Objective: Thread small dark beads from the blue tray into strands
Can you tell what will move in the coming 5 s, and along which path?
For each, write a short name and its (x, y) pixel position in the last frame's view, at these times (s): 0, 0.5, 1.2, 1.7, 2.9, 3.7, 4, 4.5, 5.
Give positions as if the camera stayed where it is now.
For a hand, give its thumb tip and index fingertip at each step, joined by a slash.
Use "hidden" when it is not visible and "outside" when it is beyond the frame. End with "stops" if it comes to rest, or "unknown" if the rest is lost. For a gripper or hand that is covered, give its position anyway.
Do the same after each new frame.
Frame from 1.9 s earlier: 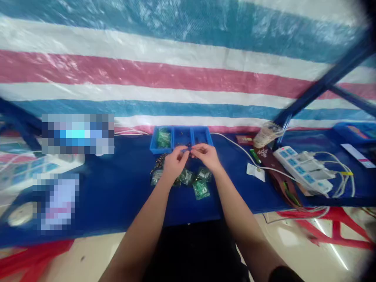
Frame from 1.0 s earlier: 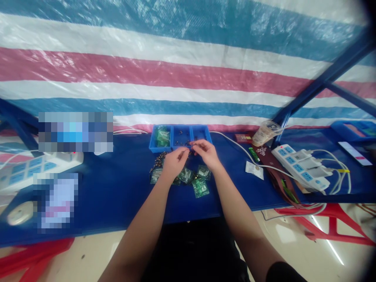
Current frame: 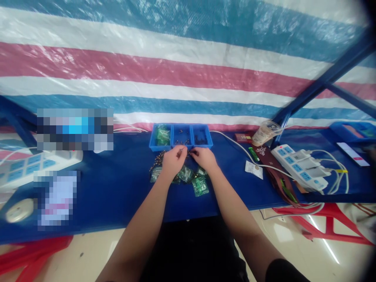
right hand: (192, 154)/(191, 152) (195, 152)/(194, 152) (194, 152)/(193, 152) (194, 153)/(192, 153) (190, 156)/(192, 155) (191, 154)/(191, 153) (217, 140)/(220, 133) (208, 142)/(211, 137) (193, 149)/(190, 142)

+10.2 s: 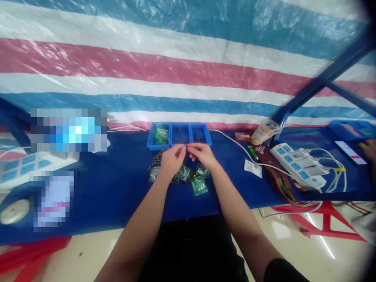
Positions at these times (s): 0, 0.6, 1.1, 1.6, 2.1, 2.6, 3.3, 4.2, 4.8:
right hand: (188, 149)/(186, 147) (194, 145)/(191, 144) (192, 157)/(190, 156) (189, 148)/(187, 145) (188, 150)/(187, 145) stops

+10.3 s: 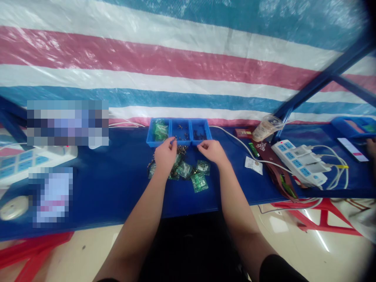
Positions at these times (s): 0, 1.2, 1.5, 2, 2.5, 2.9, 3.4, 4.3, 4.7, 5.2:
left hand: (176, 142)/(175, 138) (182, 145)/(183, 142) (188, 149)/(190, 146) (188, 150)/(188, 152) (187, 149)/(188, 147) (187, 149)/(188, 149) (187, 148)/(187, 145) (185, 147)/(186, 146) (186, 147)/(187, 144) (186, 147)/(186, 142)
right hand: (199, 147)/(199, 150) (195, 151)/(195, 152) (194, 146)/(194, 147) (195, 144)/(192, 142) (192, 147)/(191, 146) (190, 150)/(191, 147) (191, 147)/(191, 143) stops

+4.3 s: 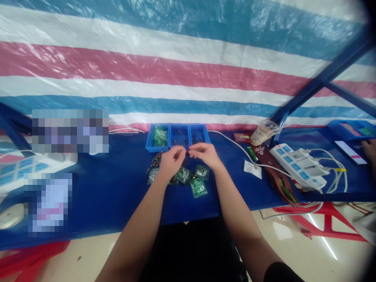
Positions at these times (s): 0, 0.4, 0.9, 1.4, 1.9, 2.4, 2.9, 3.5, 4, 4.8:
right hand: (189, 154)/(189, 150) (190, 153)/(190, 149) (190, 152)/(191, 148) (190, 153)/(190, 149) (190, 153)/(190, 149) (190, 152)/(190, 148) (189, 152)/(190, 148) (189, 152)/(190, 148) (190, 151)/(189, 148) (194, 147)/(195, 144)

